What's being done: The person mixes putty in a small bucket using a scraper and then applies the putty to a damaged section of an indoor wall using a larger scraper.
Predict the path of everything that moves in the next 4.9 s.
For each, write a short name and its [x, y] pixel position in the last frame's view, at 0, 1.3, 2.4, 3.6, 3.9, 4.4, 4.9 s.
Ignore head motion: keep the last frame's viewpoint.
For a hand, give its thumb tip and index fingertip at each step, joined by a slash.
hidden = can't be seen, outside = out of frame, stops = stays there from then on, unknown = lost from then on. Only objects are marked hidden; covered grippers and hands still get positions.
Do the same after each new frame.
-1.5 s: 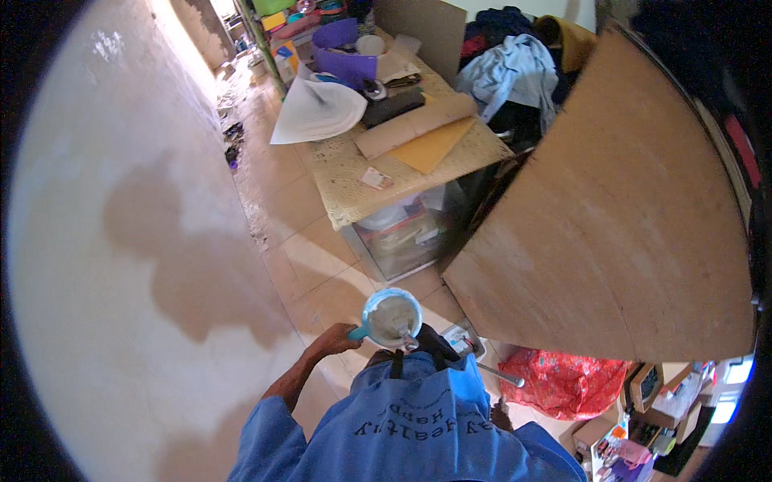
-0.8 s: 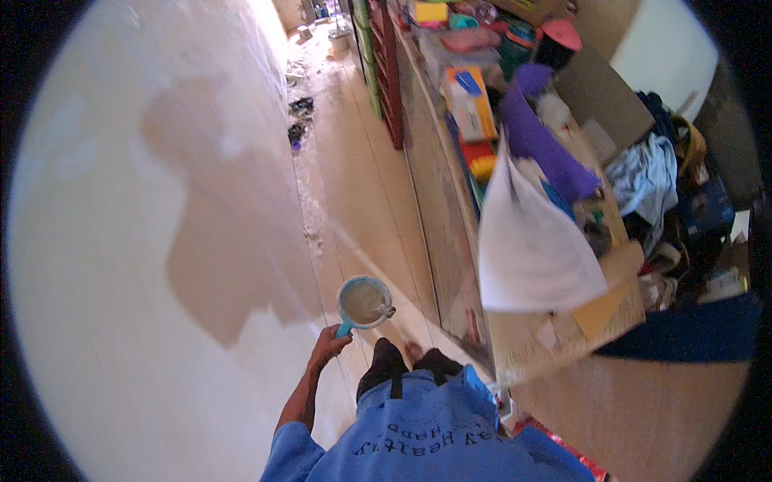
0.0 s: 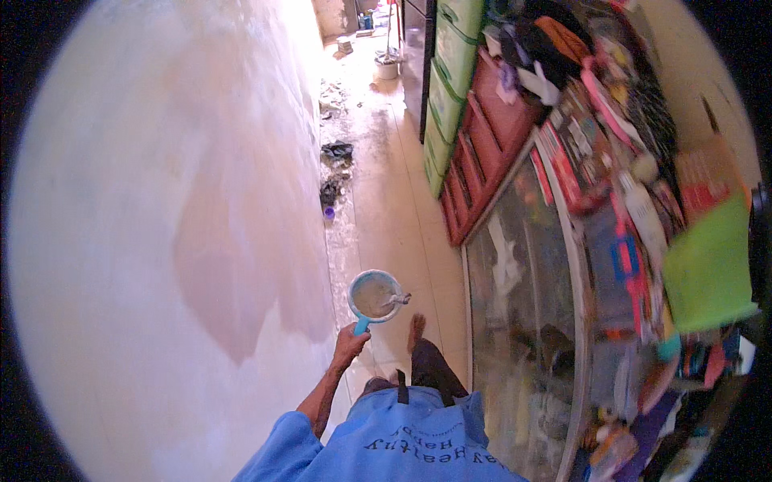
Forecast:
blue plastic dipper of putty: [375, 296] [328, 61] [323, 16] [326, 28] [327, 34] [335, 36] [344, 35]
putty knife with dark handle: [396, 299] [340, 61] [331, 15] [333, 30] [333, 36] [341, 36] [349, 35]
left hand: [368, 336]/[365, 336] [326, 73]/[324, 77] [320, 22]/[320, 24] [328, 30]/[328, 32] [329, 36]/[329, 38] [337, 39]/[336, 41] [345, 38]/[343, 40]
right hand: [498, 372]/[492, 377] [411, 107]/[412, 112] [379, 34]/[380, 36] [341, 43]/[339, 40] [339, 46]/[337, 42] [346, 34]/[346, 34] [349, 32]/[352, 32]

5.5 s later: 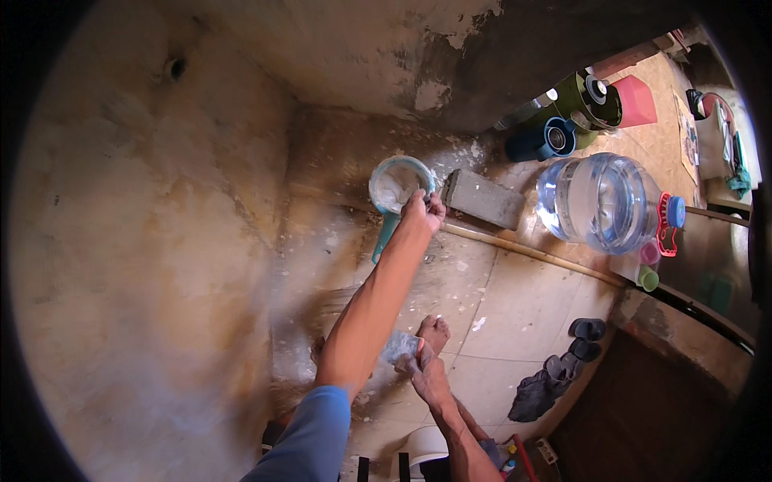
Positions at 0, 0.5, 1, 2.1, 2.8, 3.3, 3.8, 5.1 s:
putty knife with dark handle: [421, 196] [386, 212] [363, 292] hidden hidden hidden hidden hidden
flat metal scraper with orange edge: [402, 348] [421, 330] [607, 410] hidden hidden hidden hidden hidden
left hand: [418, 189]/[427, 192] [393, 247]/[389, 253] [306, 344]/[296, 299] unknown
right hand: [407, 357]/[414, 351] [427, 341]/[424, 334] [557, 308]/[524, 262] unknown

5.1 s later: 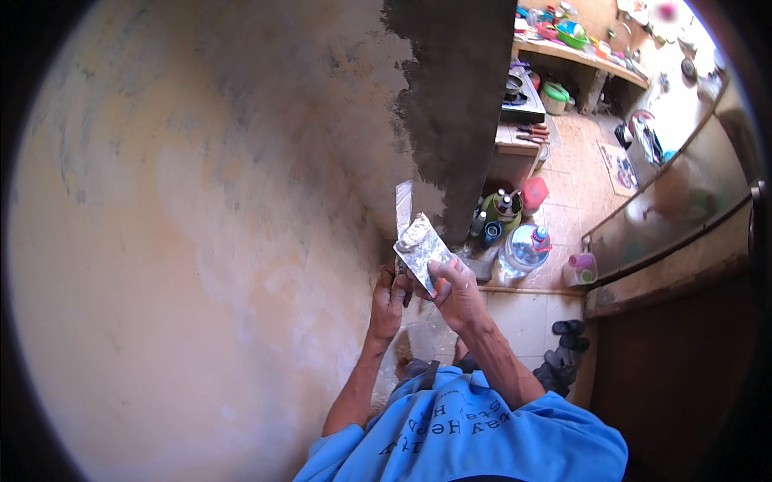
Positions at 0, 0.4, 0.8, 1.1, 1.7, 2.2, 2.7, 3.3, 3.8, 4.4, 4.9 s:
putty knife with dark handle: [403, 229] [400, 221] [402, 267] [386, 240] [387, 220] [387, 236] [398, 267] [397, 247] [433, 213] [419, 248] [442, 256]
flat metal scraper with orange edge: [425, 254] [415, 268] [419, 242] [420, 248] [415, 258] [447, 225] [413, 230] [427, 206] [421, 234] [457, 247] [488, 201]
left hand: [401, 276]/[405, 278] [395, 276]/[405, 272] [401, 288]/[409, 289] [388, 281]/[403, 283] [387, 282]/[399, 284] [394, 276]/[391, 271] [406, 283]/[398, 270] [403, 286]/[399, 280] [412, 275]/[408, 256] [416, 280]/[416, 271] [444, 291]/[441, 277]
right hand: [434, 265]/[427, 254] [431, 267]/[427, 265] [438, 240]/[429, 237] [438, 245]/[429, 241] [438, 247]/[428, 245] [467, 230]/[453, 226] [434, 229]/[426, 227] [445, 206]/[437, 207] [442, 237]/[437, 232] [467, 262]/[463, 251] [496, 210]/[486, 198]

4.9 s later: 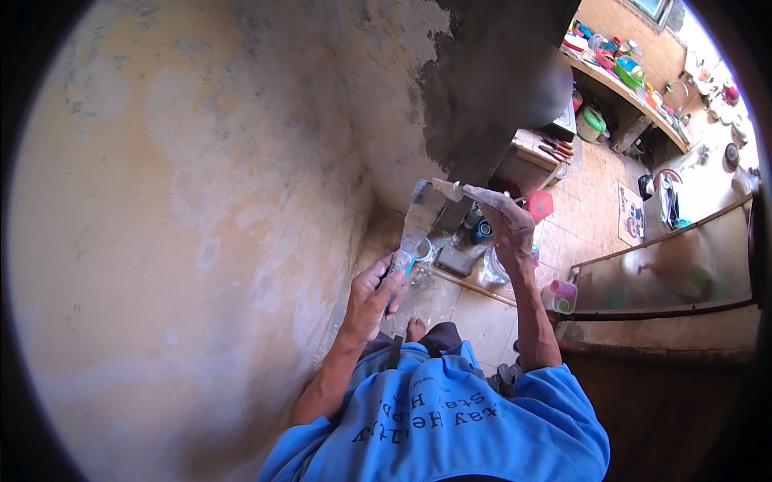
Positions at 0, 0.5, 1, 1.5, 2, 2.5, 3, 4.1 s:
putty knife with dark handle: [413, 237] [406, 240] [387, 230] [383, 241] [382, 245] [386, 250] [392, 248] [392, 256]
flat metal scraper with orange edge: [479, 196] [447, 189] [472, 195] [449, 228] [458, 196] [431, 201] [440, 200] [447, 198]
left hand: [401, 274]/[405, 259] [395, 278]/[395, 258] [380, 272]/[374, 254] [353, 264]/[364, 243] [364, 281]/[370, 270] [373, 287]/[380, 277] [376, 287]/[383, 273] [378, 292]/[385, 285]
right hand: [484, 208]/[477, 193] [470, 203]/[457, 189] [484, 199]/[485, 195] [460, 221]/[444, 210] [470, 205]/[471, 190] [448, 210]/[448, 204] [449, 210]/[447, 200] [457, 205]/[455, 197]

